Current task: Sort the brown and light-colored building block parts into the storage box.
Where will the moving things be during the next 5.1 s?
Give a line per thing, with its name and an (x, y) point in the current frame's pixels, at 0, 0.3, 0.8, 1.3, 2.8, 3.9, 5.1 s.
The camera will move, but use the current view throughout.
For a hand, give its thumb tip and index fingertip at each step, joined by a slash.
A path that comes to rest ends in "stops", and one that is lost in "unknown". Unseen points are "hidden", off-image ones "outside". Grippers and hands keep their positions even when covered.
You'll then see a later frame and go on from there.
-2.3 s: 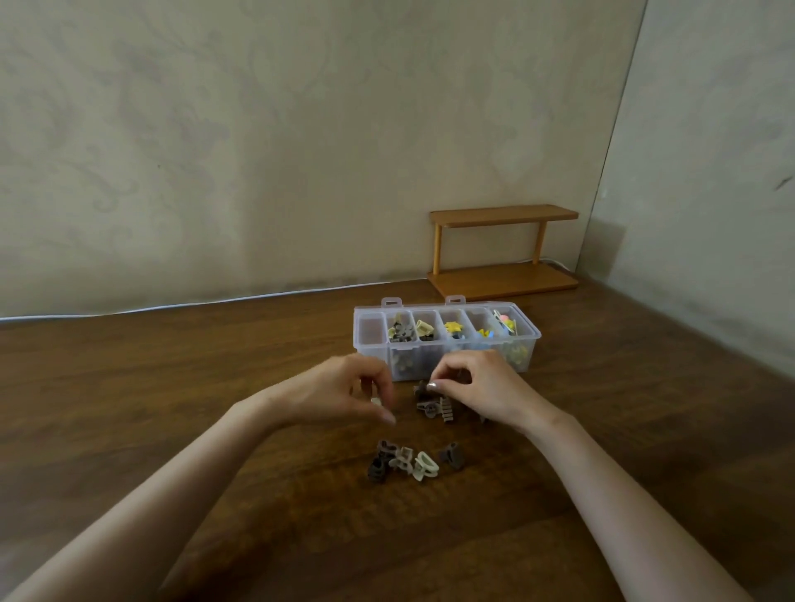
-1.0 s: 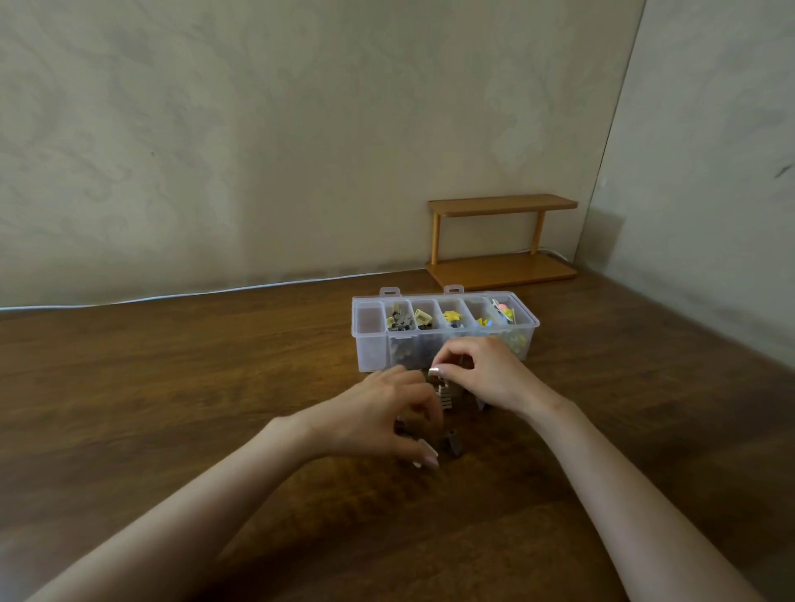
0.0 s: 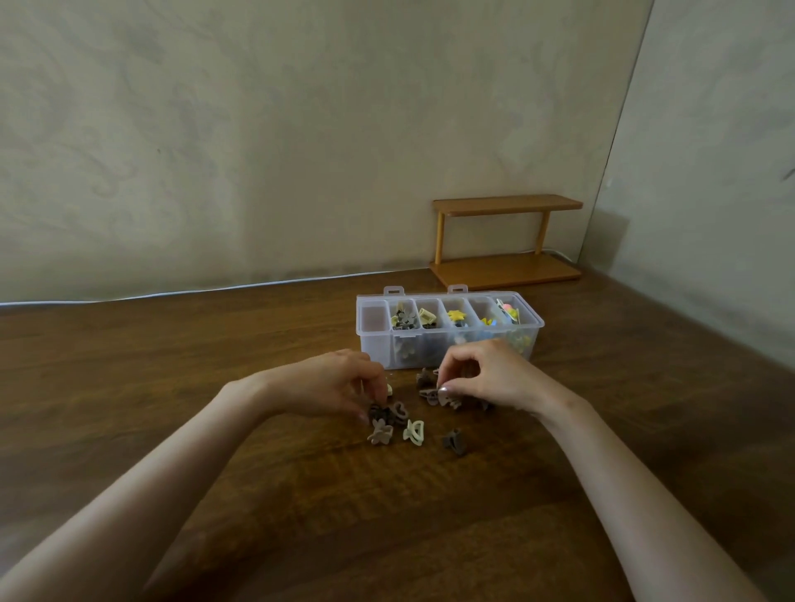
dark brown claw clip: (378, 412) (379, 395) (371, 311) hidden hidden hidden hidden
tan toothed claw clip: (448, 398) (448, 395) (442, 385) (430, 372) hidden hidden hidden
taupe looped claw clip: (429, 396) (429, 396) (429, 396) (429, 396) (418, 364) hidden hidden
dark brown claw clip: (425, 379) (425, 379) (425, 379) (425, 379) (425, 379) (428, 376) (369, 314)
left hand: (375, 416)/(391, 401) (378, 397)/(385, 386) (369, 306)/(369, 300) (404, 354)/(407, 342) (409, 356)/(415, 343) (376, 315)/(381, 306) (367, 315)/(362, 307)
right hand: (440, 387)/(435, 383) (439, 381)/(432, 378) (437, 369)/(427, 365) (433, 360)/(431, 353) (429, 364)/(430, 359) (427, 376)/(420, 370) (439, 372)/(435, 363)

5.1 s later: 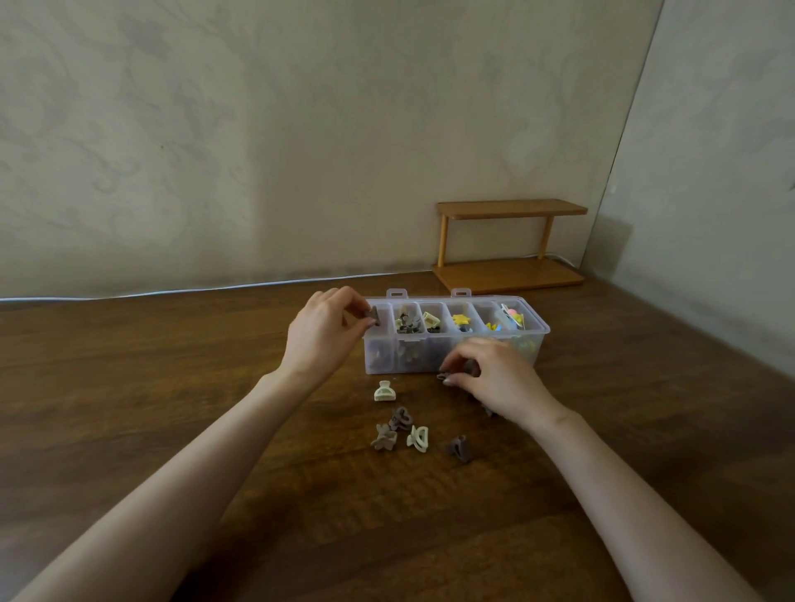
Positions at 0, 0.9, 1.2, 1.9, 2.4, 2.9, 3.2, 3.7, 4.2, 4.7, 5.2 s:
small brown claw clip: (443, 377) (429, 365) (430, 363) hidden hidden hidden hidden hidden hidden hidden hidden
dark brown claw clip: (475, 394) (475, 394) (475, 394) (472, 391) (469, 390) (433, 375) (434, 376) (407, 328) hidden hidden hidden
grey-brown claw clip: (489, 411) (489, 411) (489, 411) (489, 411) (489, 411) (489, 411) (489, 411) (489, 411) (479, 406) (448, 375) (438, 372)
left hand: (372, 318)/(366, 309) (436, 381)/(425, 351) (431, 368)/(424, 345) (377, 317)/(376, 302) (406, 335)/(410, 323) (433, 381)/(435, 364) (439, 384)/(436, 363) (411, 340)/(408, 325) (367, 316)/(367, 298) (420, 375)/(423, 360) (443, 389)/(442, 359)
right hand: (443, 376)/(439, 367) (433, 370)/(439, 351) (433, 370)/(433, 350) (455, 384)/(459, 372) (452, 395)/(441, 382) (437, 378)/(441, 351) (437, 368)/(438, 353) (448, 386)/(455, 374) (453, 407)/(451, 390) (441, 387)/(433, 353) (436, 360)/(424, 339)

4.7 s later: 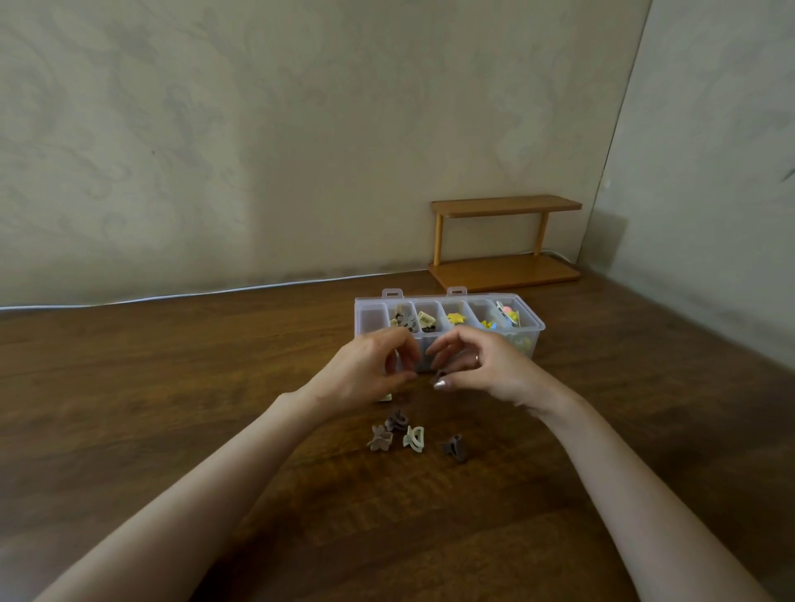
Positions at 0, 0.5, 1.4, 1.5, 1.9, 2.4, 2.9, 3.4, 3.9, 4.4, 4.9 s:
cream claw clip: (384, 397) (384, 397) (384, 397) (379, 392) (391, 392) (393, 365) (363, 314) (369, 334) (369, 334) (369, 334) hidden
cream open-loop claw clip: (414, 438) (414, 438) (414, 438) (414, 438) (414, 438) (414, 438) (414, 438) (413, 431) (411, 423) (417, 399) (392, 353)
left hand: (415, 375)/(418, 360) (438, 389)/(436, 359) (369, 318)/(370, 300) (368, 315)/(371, 304) (388, 352)/(397, 347) (413, 369)/(392, 346) (370, 316)/(359, 299) (365, 314)/(366, 301) (405, 369)/(404, 359) (417, 408)/(422, 382) (396, 357)/(392, 344)
right hand: (437, 387)/(428, 353) (431, 360)/(419, 340) (408, 386)/(380, 385) (401, 393)/(370, 392) (413, 389)/(386, 382) (423, 372)/(396, 353) (405, 419)/(408, 386) (406, 442)/(408, 410) (408, 428)/(406, 410) (416, 400)/(417, 388) (413, 397)/(404, 374)

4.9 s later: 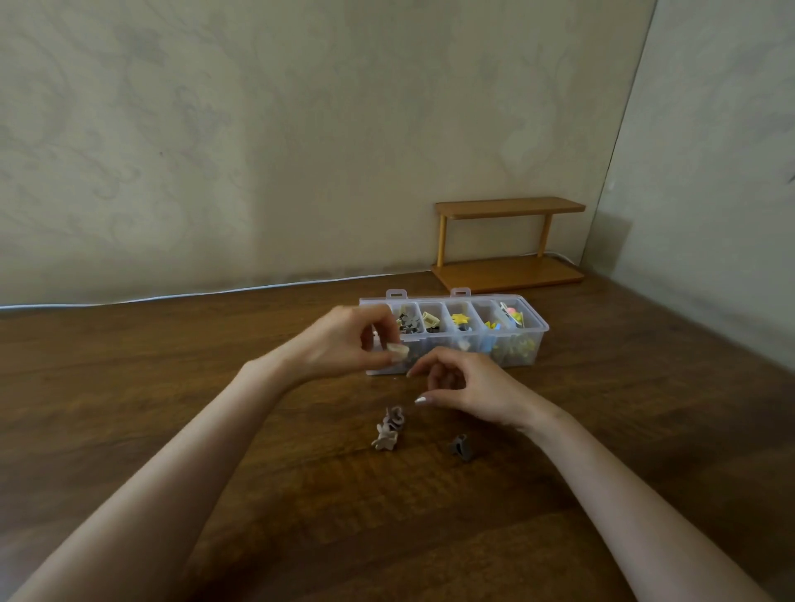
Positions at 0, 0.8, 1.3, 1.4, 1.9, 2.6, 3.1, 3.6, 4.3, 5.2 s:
cream open-loop claw clip: (397, 353) (386, 337) (380, 328) stops
beige flower-shaped clip: (385, 437) (385, 437) (385, 437) (385, 437) (385, 437) (385, 437) (384, 437) (385, 427) (435, 381) (428, 390)
brown open-loop claw clip: (395, 417) (408, 398) (420, 375) (420, 373) (419, 364) (371, 302) hidden hidden hidden hidden
dark grey-brown claw clip: (462, 447) (462, 447) (462, 447) (462, 447) (462, 447) (462, 447) hidden hidden (462, 448) (373, 318)
left hand: (401, 357)/(397, 343) (392, 336)/(397, 331) (422, 388)/(422, 359) (420, 383)/(423, 361) (423, 380)/(423, 354) (377, 311)/(373, 294) (373, 317)/(373, 304) (375, 384)/(381, 375) (462, 447)/(459, 409) (365, 287)/(358, 283)
right hand: (417, 397)/(409, 374) (406, 404)/(404, 382) (421, 382)/(427, 367) (423, 380)/(428, 368) (427, 361)/(429, 359) (398, 429)/(385, 402) (391, 446)/(371, 420) (381, 429)/(384, 419) (437, 387)/(436, 386) (430, 387)/(428, 381)

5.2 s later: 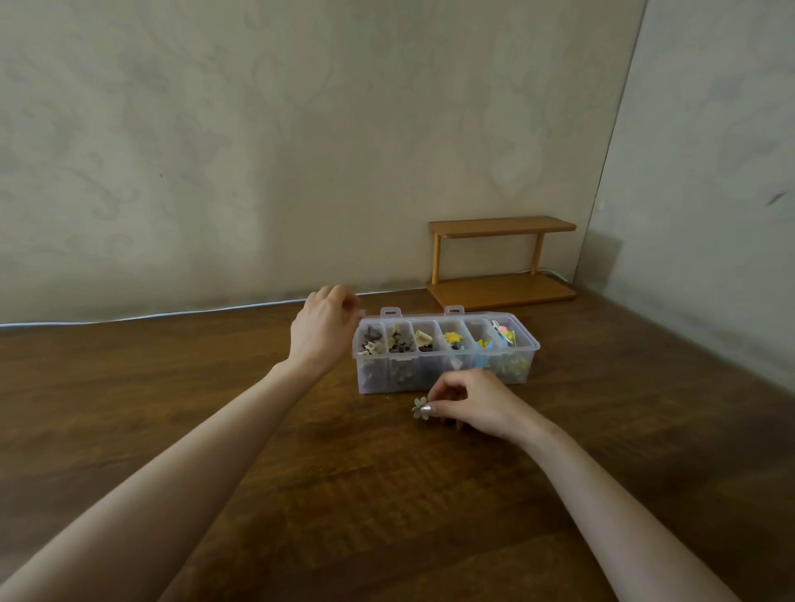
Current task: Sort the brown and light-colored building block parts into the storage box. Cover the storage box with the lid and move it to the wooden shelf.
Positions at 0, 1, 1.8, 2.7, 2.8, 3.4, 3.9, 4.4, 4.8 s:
beige flower-shaped clip: (421, 408) (401, 319) hidden hidden (399, 332) (399, 332) (399, 332) hidden hidden
left hand: (359, 306)/(352, 301) (361, 328)/(367, 315) (360, 330)/(357, 319) (362, 330)/(355, 317) (362, 330)/(352, 317) (357, 343)/(344, 315) (344, 289)/(354, 287) (371, 332)/(362, 310) (367, 337)/(360, 315)
right hand: (423, 406)/(421, 400) (401, 314)/(405, 311) (387, 325)/(391, 320) (397, 316)/(397, 310) (426, 298)/(420, 294) (516, 324)/(515, 306) (550, 282)/(511, 290) (525, 336)/(525, 312) (526, 340)/(524, 315)

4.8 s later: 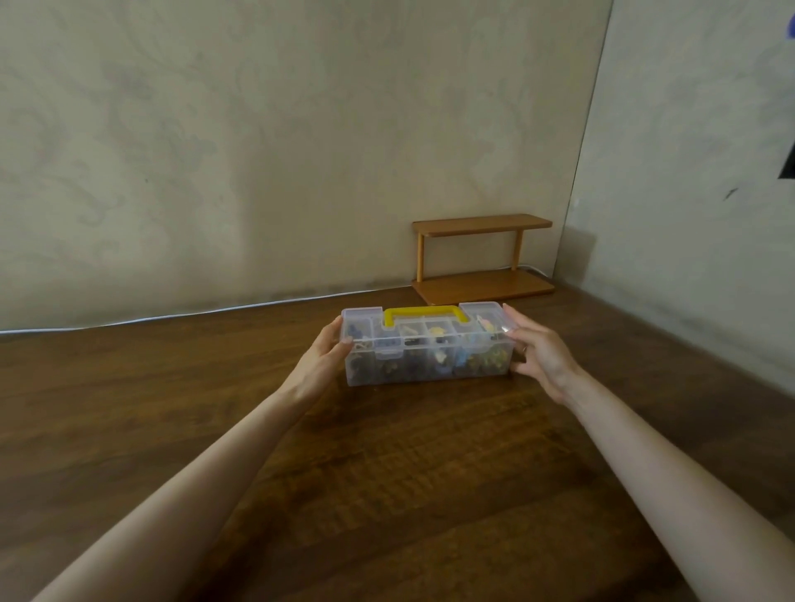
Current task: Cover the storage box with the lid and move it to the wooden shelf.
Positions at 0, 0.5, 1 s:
clear plastic storage box with yellow handle: (429, 345) (432, 340) (468, 281)
left hand: (353, 333)/(346, 312) (362, 330)/(356, 313) (430, 285)/(411, 267)
right hand: (504, 331)/(502, 309) (507, 327)/(508, 330) (517, 271)/(523, 273)

